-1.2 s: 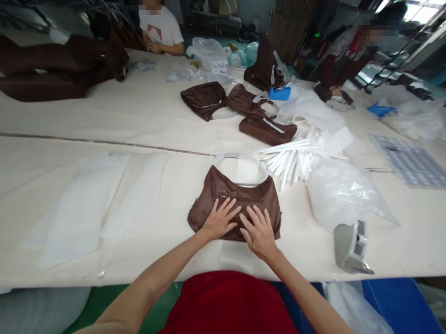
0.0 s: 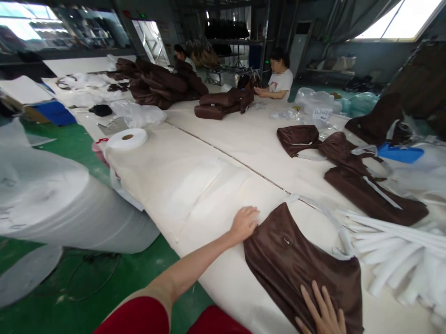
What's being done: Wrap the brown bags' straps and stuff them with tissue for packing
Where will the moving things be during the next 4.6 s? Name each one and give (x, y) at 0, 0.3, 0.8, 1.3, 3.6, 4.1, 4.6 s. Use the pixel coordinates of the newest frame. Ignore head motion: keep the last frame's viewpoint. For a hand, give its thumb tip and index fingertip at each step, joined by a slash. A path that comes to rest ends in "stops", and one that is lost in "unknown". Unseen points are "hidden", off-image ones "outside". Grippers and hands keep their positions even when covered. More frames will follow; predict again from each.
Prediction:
brown handbag: (303, 274) (301, 274) (294, 266) (295, 248) (298, 232) (298, 232) (307, 266)
thin white foam sheet: (222, 197) (221, 194) (233, 178) (299, 285) hidden hidden (311, 314)
left hand: (260, 230)/(262, 221) (234, 197)/(231, 193) (230, 189)/(234, 187) (271, 297)/(275, 297) unknown
right hand: (298, 316)/(298, 288) (306, 306)/(300, 287) (313, 292)/(310, 273) (318, 299)/(313, 287) unknown

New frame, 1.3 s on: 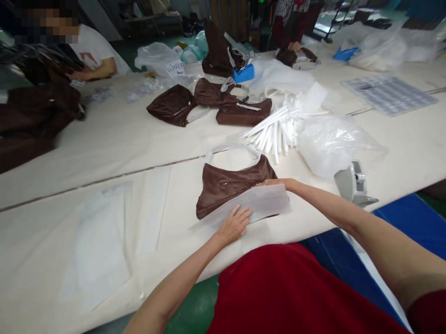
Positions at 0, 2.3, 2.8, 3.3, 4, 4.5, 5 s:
brown handbag: (233, 188) (229, 177) (229, 177) (247, 189) (241, 187) (240, 191) (240, 193)
thin white foam sheet: (247, 204) hidden hidden (256, 209) (258, 208) (248, 217) hidden

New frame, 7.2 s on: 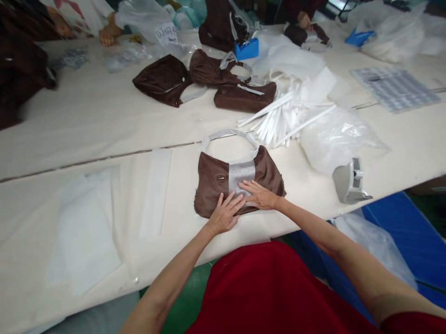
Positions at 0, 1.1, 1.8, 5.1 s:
right hand: (247, 204)/(238, 199) (252, 248)/(242, 244) (246, 194)/(250, 200) (362, 200)/(364, 204)

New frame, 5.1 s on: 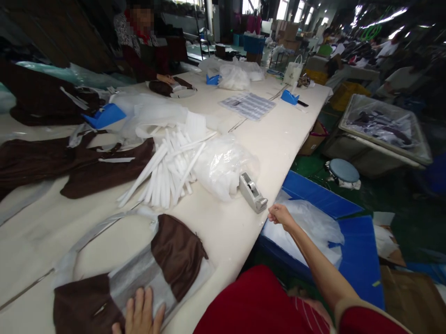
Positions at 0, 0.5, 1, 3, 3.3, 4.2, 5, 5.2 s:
brown handbag: hidden (138, 301) (144, 296) hidden hidden hidden (147, 298) (145, 298)
wide white foam wrap strip: hidden (142, 294) (147, 295) hidden hidden hidden (155, 292) (155, 291)
right hand: (269, 210)/(272, 213) (258, 232)/(264, 234) (168, 313)/(176, 309) (262, 206)/(265, 201) (254, 189)/(256, 187) unknown

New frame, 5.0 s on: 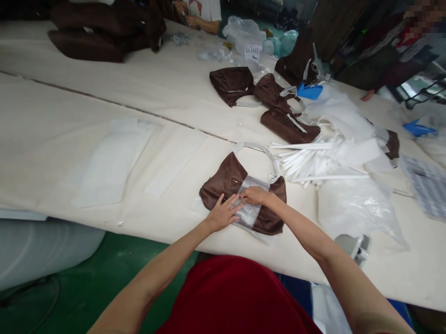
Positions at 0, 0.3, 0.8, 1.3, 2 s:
right hand: (245, 200)/(246, 204) (242, 198)/(242, 199) (241, 195)/(243, 189) (244, 209)/(243, 196) (241, 217)/(243, 202)

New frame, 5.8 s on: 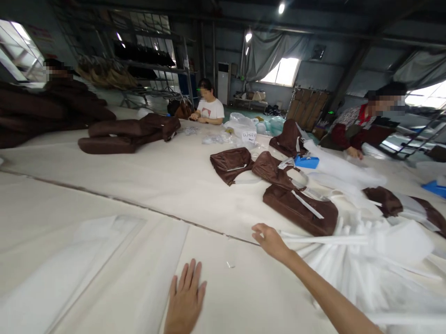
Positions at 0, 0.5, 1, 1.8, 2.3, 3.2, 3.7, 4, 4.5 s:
brown handbag: (231, 164) (231, 164) (224, 157) outside outside outside outside outside outside
narrow white foam strip: (160, 274) (160, 274) (160, 274) (160, 274) (160, 274) (161, 266) (161, 260) (154, 259) (154, 259)
right hand: (254, 235)/(250, 233) (222, 188)/(229, 176) (236, 160)/(234, 159) outside outside outside outside outside outside

